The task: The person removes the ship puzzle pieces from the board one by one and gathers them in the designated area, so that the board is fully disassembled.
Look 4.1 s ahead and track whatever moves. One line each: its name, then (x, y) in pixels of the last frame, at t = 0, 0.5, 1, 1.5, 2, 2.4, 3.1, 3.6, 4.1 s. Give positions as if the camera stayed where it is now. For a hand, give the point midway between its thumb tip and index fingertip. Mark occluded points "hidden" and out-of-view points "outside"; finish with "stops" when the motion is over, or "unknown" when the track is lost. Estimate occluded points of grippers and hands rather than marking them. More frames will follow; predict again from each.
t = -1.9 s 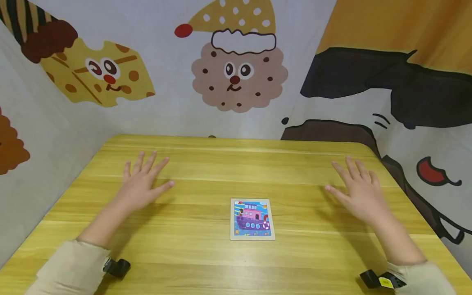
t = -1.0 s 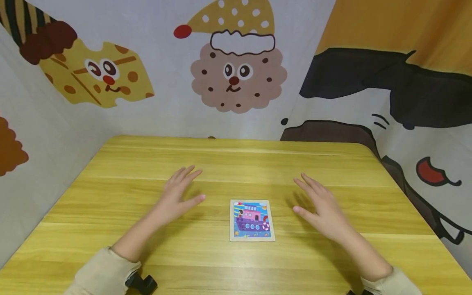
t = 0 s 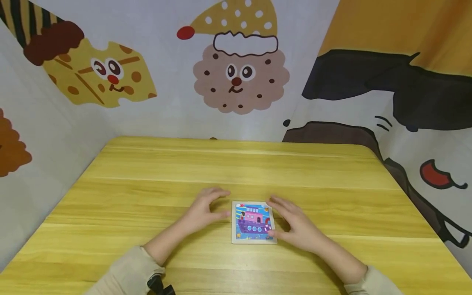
left hand: (232, 205) (239, 210) (241, 211) (241, 211) (241, 210) (241, 211) (241, 210) stops

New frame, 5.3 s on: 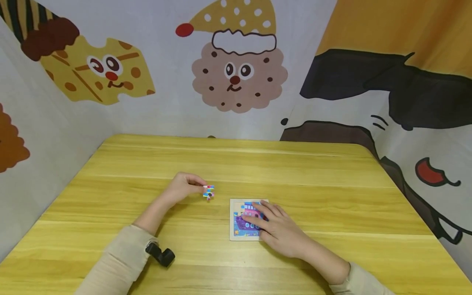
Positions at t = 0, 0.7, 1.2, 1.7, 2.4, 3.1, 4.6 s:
striped corner puzzle piece with red patch: (209, 193) (201, 192) (190, 190) (184, 190) stops
left hand: (208, 189) (200, 188) (189, 186) (183, 186) (182, 187) (183, 184) (232, 200)

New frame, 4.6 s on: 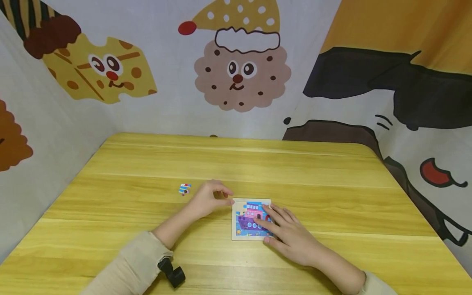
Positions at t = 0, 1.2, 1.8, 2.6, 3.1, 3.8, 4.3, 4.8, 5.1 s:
puzzle piece with ship cabin windows: (253, 206) (253, 206) (253, 206) (252, 206) (253, 206) (254, 206) (250, 202) (234, 189) (226, 186)
left hand: (234, 200) (248, 209) (248, 209) (251, 208) (251, 208) (250, 207) (247, 200) (231, 188) (223, 184)

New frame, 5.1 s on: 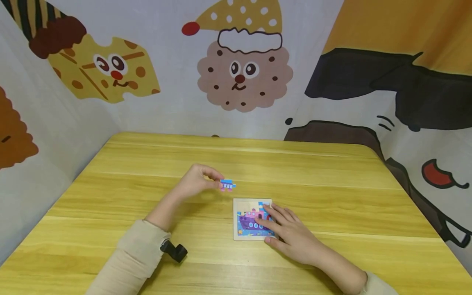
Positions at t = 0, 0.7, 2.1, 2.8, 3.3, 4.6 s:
puzzle piece with ship cabin windows: (227, 185) (213, 185) (205, 188) stops
left hand: (224, 183) (210, 182) (204, 187) (203, 187) (204, 184) (239, 192)

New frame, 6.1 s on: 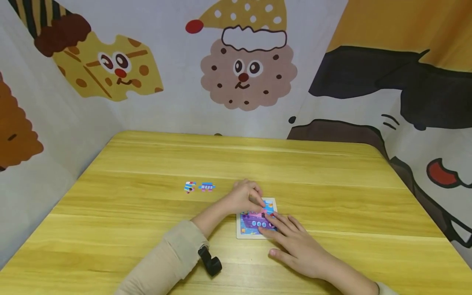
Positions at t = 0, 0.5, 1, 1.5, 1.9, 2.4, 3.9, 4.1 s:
blue sky corner puzzle piece: (268, 206) (268, 206) (268, 206) (268, 206) (268, 205) (267, 203) (231, 186) (229, 187)
left hand: (265, 211) (266, 211) (266, 211) (269, 206) (269, 207) (268, 202) (232, 182) (231, 183)

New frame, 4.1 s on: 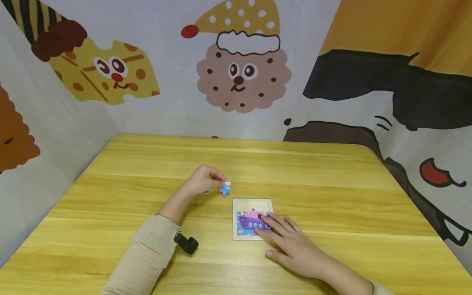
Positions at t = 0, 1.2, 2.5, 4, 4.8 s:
left hand: (227, 184) (223, 186) (223, 186) (242, 219) (243, 222)

